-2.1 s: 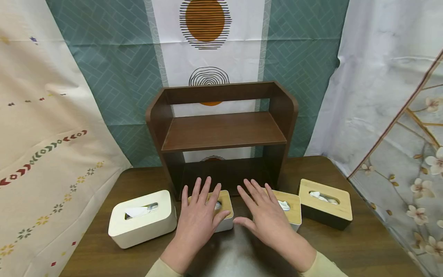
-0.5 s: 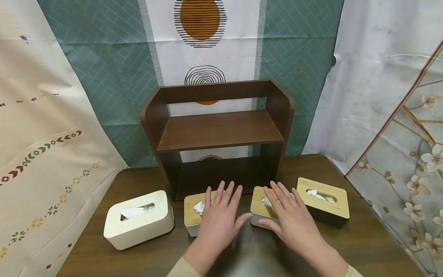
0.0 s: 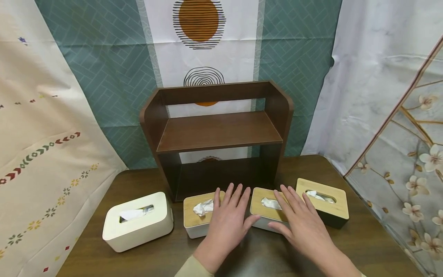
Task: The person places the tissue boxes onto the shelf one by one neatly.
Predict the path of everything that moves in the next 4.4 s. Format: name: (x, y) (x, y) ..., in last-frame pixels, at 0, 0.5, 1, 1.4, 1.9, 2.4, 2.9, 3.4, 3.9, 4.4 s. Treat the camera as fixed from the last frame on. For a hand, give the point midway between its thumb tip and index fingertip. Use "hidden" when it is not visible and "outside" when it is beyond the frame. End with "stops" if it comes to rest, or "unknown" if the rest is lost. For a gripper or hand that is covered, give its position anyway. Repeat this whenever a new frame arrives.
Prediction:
white tissue box with wooden lid: (271, 209) (271, 209) (271, 209) (271, 209) (271, 209) (271, 209) (277, 214) (275, 212) (269, 207) (262, 199)
left hand: (253, 203) (259, 205) (261, 207) (261, 209) (260, 210) (260, 209) (260, 209) (259, 208) (253, 204) (247, 196)
right hand: (269, 208) (280, 212) (286, 215) (287, 218) (286, 220) (287, 219) (288, 217) (287, 215) (282, 207) (274, 197)

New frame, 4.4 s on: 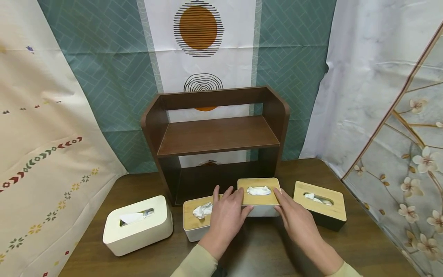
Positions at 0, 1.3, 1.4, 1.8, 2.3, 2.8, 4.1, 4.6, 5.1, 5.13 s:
white tissue box with wooden lid: (259, 196) (249, 183) (248, 182) stops
left hand: (246, 199) (238, 185) (237, 184) (236, 184) (236, 182) (237, 181) (237, 181) (234, 181) (222, 191) (222, 192)
right hand: (273, 199) (260, 182) (259, 182) (258, 181) (258, 179) (259, 178) (259, 178) (254, 181) (245, 194) (244, 195)

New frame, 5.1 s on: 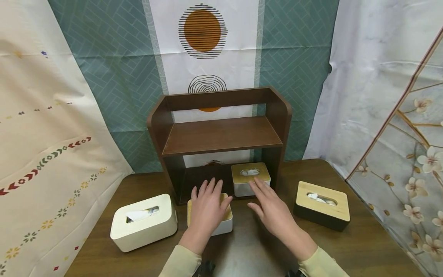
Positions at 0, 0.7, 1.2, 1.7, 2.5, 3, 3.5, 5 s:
left hand: (225, 191) (210, 206) (200, 217) (194, 221) stops
right hand: (247, 194) (234, 211) (226, 218) (223, 222) (221, 224) (224, 222) (222, 222) (223, 218)

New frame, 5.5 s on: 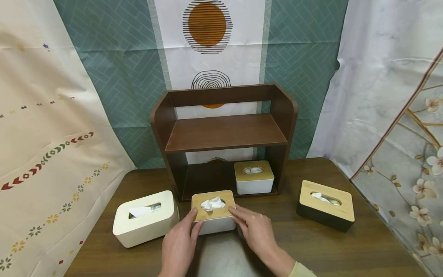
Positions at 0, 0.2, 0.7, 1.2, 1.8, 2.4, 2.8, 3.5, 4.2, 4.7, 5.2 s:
white tissue box with wooden lid: (214, 211) (214, 209) (216, 203) (216, 195) (214, 188) (212, 185) (212, 183) (211, 180) stops
left hand: (197, 216) (198, 215) (199, 208) (200, 199) (198, 191) (197, 188) (197, 187) (195, 182) (195, 181) (196, 181) (199, 180)
right hand: (228, 214) (229, 212) (230, 205) (230, 197) (226, 190) (223, 186) (222, 184) (221, 182) stops

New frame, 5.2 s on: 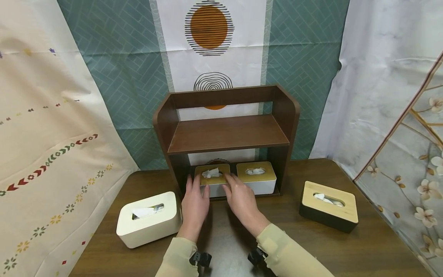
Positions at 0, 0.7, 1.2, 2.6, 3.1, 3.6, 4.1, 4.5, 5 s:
left hand: (201, 181) (196, 187) (182, 192) (128, 214) (124, 219) (125, 222) stops
right hand: (222, 181) (214, 189) (200, 197) (172, 216) (169, 219) stops

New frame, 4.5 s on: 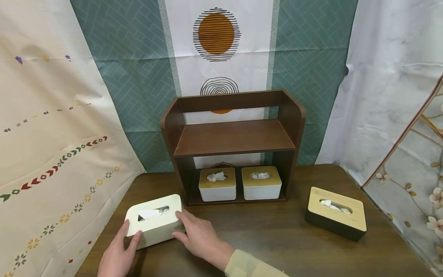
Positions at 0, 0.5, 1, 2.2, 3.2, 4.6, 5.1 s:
cream tissue box: (154, 220) (155, 220) (154, 221) (155, 218) (174, 208) (226, 173) (243, 154)
left hand: (131, 225) (130, 226) (130, 227) (129, 224) (144, 218) (195, 183) (213, 161)
right hand: (172, 224) (173, 222) (172, 221) (176, 215) (199, 208) (256, 179) (274, 159)

